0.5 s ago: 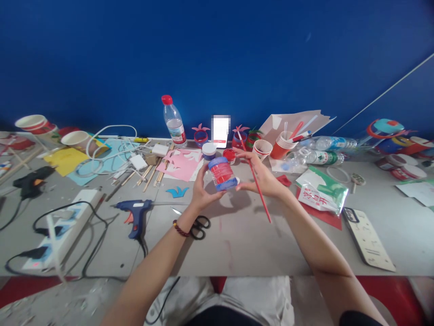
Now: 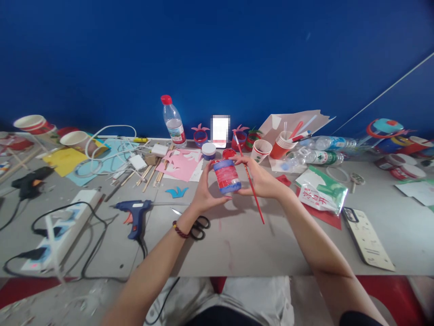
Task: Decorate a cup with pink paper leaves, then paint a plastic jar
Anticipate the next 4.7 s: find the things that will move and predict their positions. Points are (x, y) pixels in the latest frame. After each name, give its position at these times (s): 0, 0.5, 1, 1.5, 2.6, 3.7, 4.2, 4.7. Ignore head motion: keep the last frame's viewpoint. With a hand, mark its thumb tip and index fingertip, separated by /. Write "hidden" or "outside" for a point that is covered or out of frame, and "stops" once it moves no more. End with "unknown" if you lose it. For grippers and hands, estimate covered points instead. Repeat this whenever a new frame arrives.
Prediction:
blue and red painted plastic jar: (227, 176) (220, 173) stops
long red paintbrush: (250, 179) (275, 176) (284, 155) (279, 153) (280, 151) (280, 151) (282, 159) (284, 156)
left hand: (231, 200)/(212, 162) (224, 187)/(208, 162) (219, 182)/(203, 161) stops
right hand: (237, 191)/(234, 164) (251, 167)/(245, 157) (248, 161)/(245, 165) (244, 161)/(241, 167) (251, 154)/(249, 161) (249, 155)/(248, 162) (238, 168)/(236, 172) (243, 163)/(242, 170)

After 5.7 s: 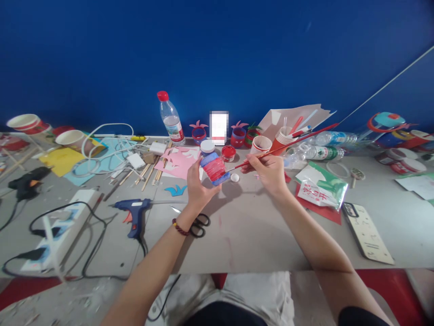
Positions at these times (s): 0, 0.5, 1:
right hand: (246, 154)/(245, 162) (250, 151)/(249, 160) (257, 146)/(254, 155)

